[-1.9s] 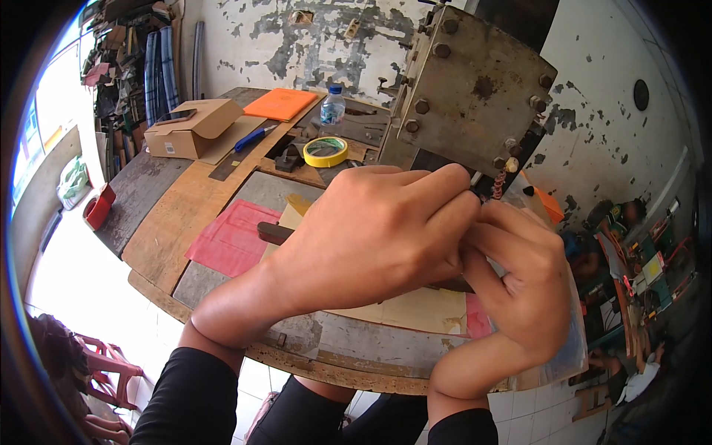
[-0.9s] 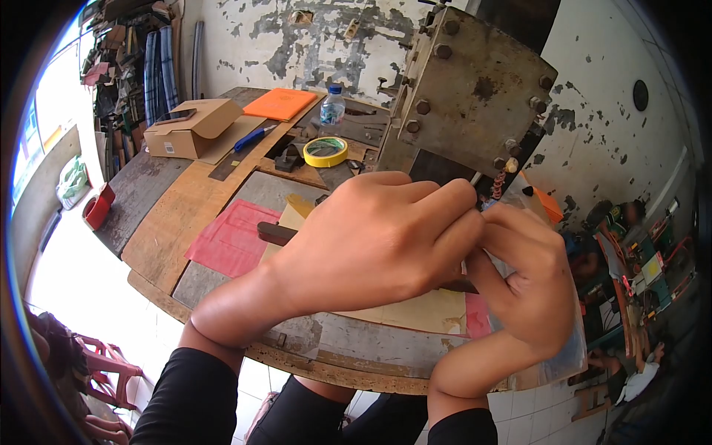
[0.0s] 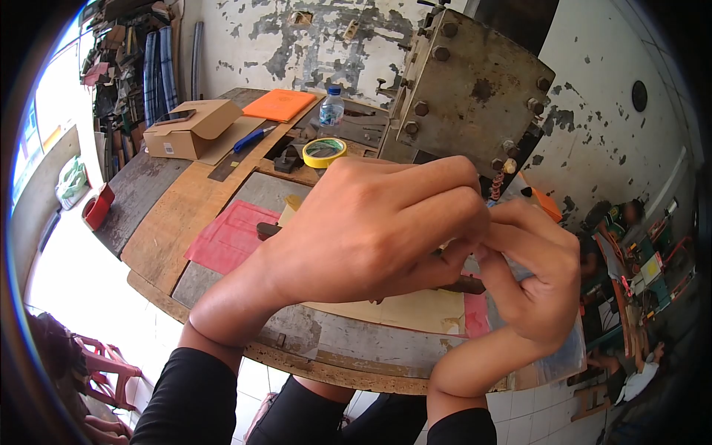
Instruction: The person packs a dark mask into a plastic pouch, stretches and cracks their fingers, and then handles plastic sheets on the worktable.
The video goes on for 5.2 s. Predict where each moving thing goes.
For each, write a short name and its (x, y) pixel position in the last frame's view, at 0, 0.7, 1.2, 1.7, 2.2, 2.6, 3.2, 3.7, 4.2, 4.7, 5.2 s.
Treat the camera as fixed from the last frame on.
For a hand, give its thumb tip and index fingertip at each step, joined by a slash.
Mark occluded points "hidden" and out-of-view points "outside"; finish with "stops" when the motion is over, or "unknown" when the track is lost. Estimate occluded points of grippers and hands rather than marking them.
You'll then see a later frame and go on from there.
left hand: (447, 238)/(455, 230) (433, 245)/(438, 228) (451, 235)/(463, 218) (447, 232)/(462, 223) (447, 232)/(468, 217) (450, 223)/(469, 216) (453, 230)/(471, 220) (453, 211)/(469, 216) (453, 210)/(461, 179) (451, 222)/(463, 206) (457, 308)/(478, 271)
right hand: (480, 250)/(477, 233) (470, 252)/(468, 248) (483, 252)/(476, 229) (485, 242)/(481, 228) (479, 239)/(471, 221) (481, 237)/(470, 217) (482, 240)/(473, 222) (482, 240)/(468, 211) (460, 230)/(450, 205) (437, 252)/(439, 241) (415, 263)/(415, 245)

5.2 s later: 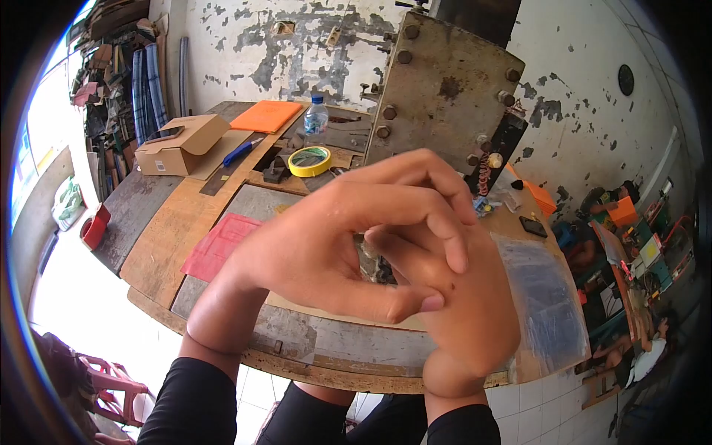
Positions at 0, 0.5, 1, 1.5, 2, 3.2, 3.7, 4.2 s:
clear plastic sheet: (542, 303) (542, 303) (542, 303) (542, 303) (542, 303) (542, 303) (542, 303) (615, 374)
left hand: (430, 304)/(446, 267) (429, 309)/(446, 289) (422, 302)/(448, 291) (426, 302)/(435, 297) (437, 303)/(443, 291) (386, 283)/(390, 257) (440, 361)/(441, 349) (395, 419)/(399, 413)
right hand: (390, 263)/(389, 245) (398, 273)/(393, 257) (402, 280)/(392, 258) (398, 282)/(390, 257) (397, 281)/(391, 258) (445, 302)/(457, 264) (540, 328)/(556, 322) (547, 328)/(550, 324)

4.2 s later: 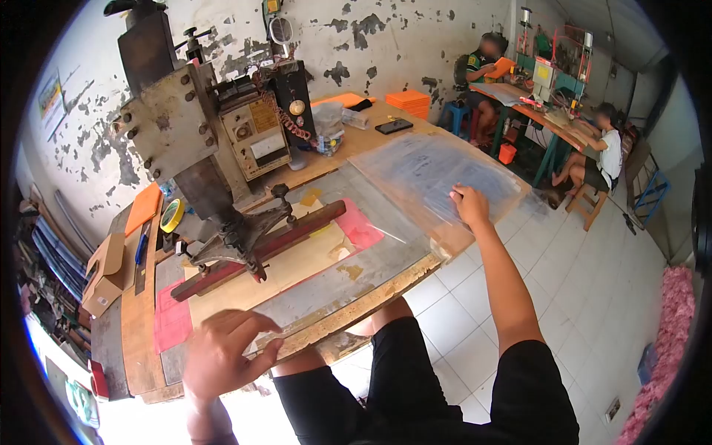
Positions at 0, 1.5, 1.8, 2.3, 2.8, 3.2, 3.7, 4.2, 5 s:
clear plastic sheet: (447, 184) (428, 183) (479, 181) (387, 341) (344, 354) (310, 386) (265, 405) (249, 391) (283, 373)
left hand: (278, 344)/(271, 337) (236, 378)/(212, 364) (236, 378)/(212, 366) (317, 382)/(312, 367) (346, 350)/(355, 341) (316, 381)/(328, 371) (248, 349)/(270, 361) (248, 353)/(268, 361) (209, 354)/(213, 344)
right hand: (451, 194)/(454, 188) (463, 146)/(465, 146) (551, 154)/(555, 146) (412, 383)/(404, 378) (376, 426)/(354, 419) (340, 365)/(321, 324) (313, 383)/(288, 342) (325, 383)/(311, 357) (552, 244)/(548, 237)

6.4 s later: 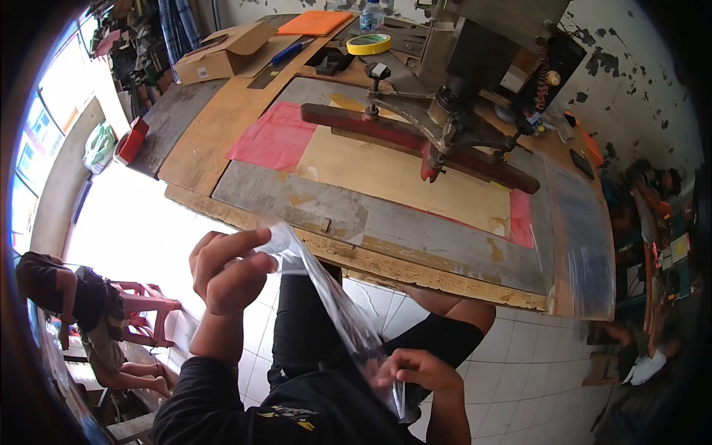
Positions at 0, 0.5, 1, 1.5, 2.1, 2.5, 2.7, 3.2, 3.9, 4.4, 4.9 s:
clear plastic sheet: (339, 317) (411, 342) (456, 368) (406, 347) (407, 329) (408, 327) (411, 328) (417, 343) (419, 340) (419, 335) (424, 338)
left hand: (281, 249)/(253, 255) (286, 331)/(295, 318) (400, 336)/(411, 318) (356, 301)/(331, 301) (351, 288)/(343, 282) (355, 295)/(355, 295) (353, 293)/(355, 295) (354, 335)/(380, 328) (348, 317)/(370, 307) (352, 320)/(362, 313) (356, 340)/(360, 340)
right hand: (400, 369)/(390, 379) (540, 360)/(528, 359) (548, 385)/(535, 370) (540, 340)/(537, 347) (505, 340)/(509, 344) (508, 339)/(512, 340) (511, 340)/(516, 341) (523, 344)/(526, 344) (526, 358)/(533, 356) (522, 348)/(525, 348) (533, 348)/(534, 347)

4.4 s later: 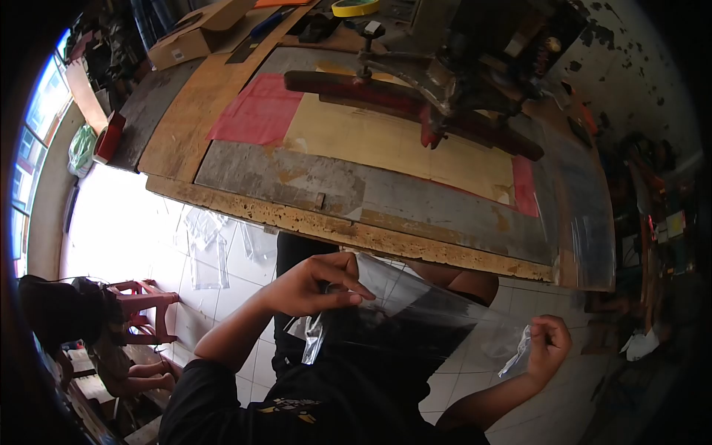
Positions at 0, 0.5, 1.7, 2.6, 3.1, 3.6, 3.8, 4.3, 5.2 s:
clear plastic sheet: (428, 315) (435, 318) (410, 317) (397, 297) (399, 302) (350, 282) (327, 282) (338, 297) (441, 304)
left hand: (357, 305)/(367, 296) (362, 326)/(366, 325) (307, 281)/(322, 292) (307, 273)/(384, 259) (324, 274)/(384, 273) (293, 303)/(327, 289) (280, 312)/(328, 291) (257, 281)/(317, 266) (362, 222)/(368, 227)
right hand: (534, 324)/(536, 323) (544, 323)/(544, 322) (524, 300)/(523, 298) (517, 364)/(517, 341) (366, 329)/(419, 288) (409, 345)/(416, 330) (385, 370)/(386, 339) (436, 317)/(447, 277) (548, 321)/(545, 312)

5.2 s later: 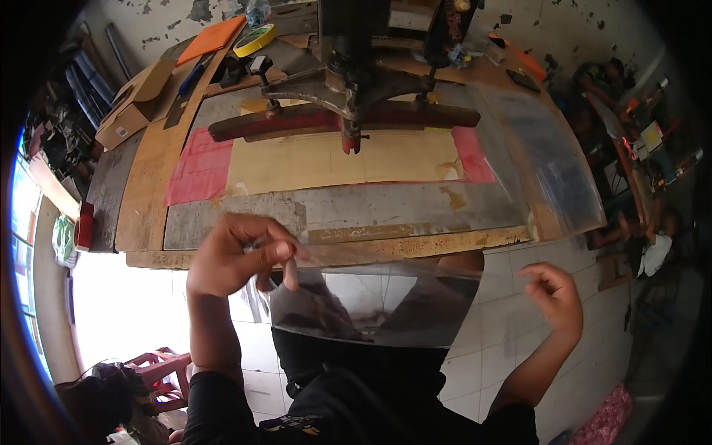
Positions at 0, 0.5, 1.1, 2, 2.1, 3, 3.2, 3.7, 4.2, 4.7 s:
clear plastic sheet: (395, 303) (388, 323) (395, 312) (395, 331) (397, 329) (403, 322) (403, 321) (404, 318) (405, 305) (387, 254)
left hand: (288, 249)/(299, 250) (319, 291)/(336, 299) (360, 311)/(366, 307) (389, 319)/(394, 308) (390, 320)/(396, 308) (388, 310)/(388, 305) (388, 310)/(390, 304) (391, 309)/(391, 302) (345, 301)/(335, 293) (294, 219)/(290, 208)
right hand: (528, 285)/(525, 276) (452, 343)/(471, 300) (474, 310)/(468, 309) (405, 312)/(407, 293) (408, 308)/(408, 293) (412, 293)/(413, 288) (414, 293)/(414, 289) (417, 288)/(418, 289) (476, 261)/(473, 264) (482, 192)/(476, 195)

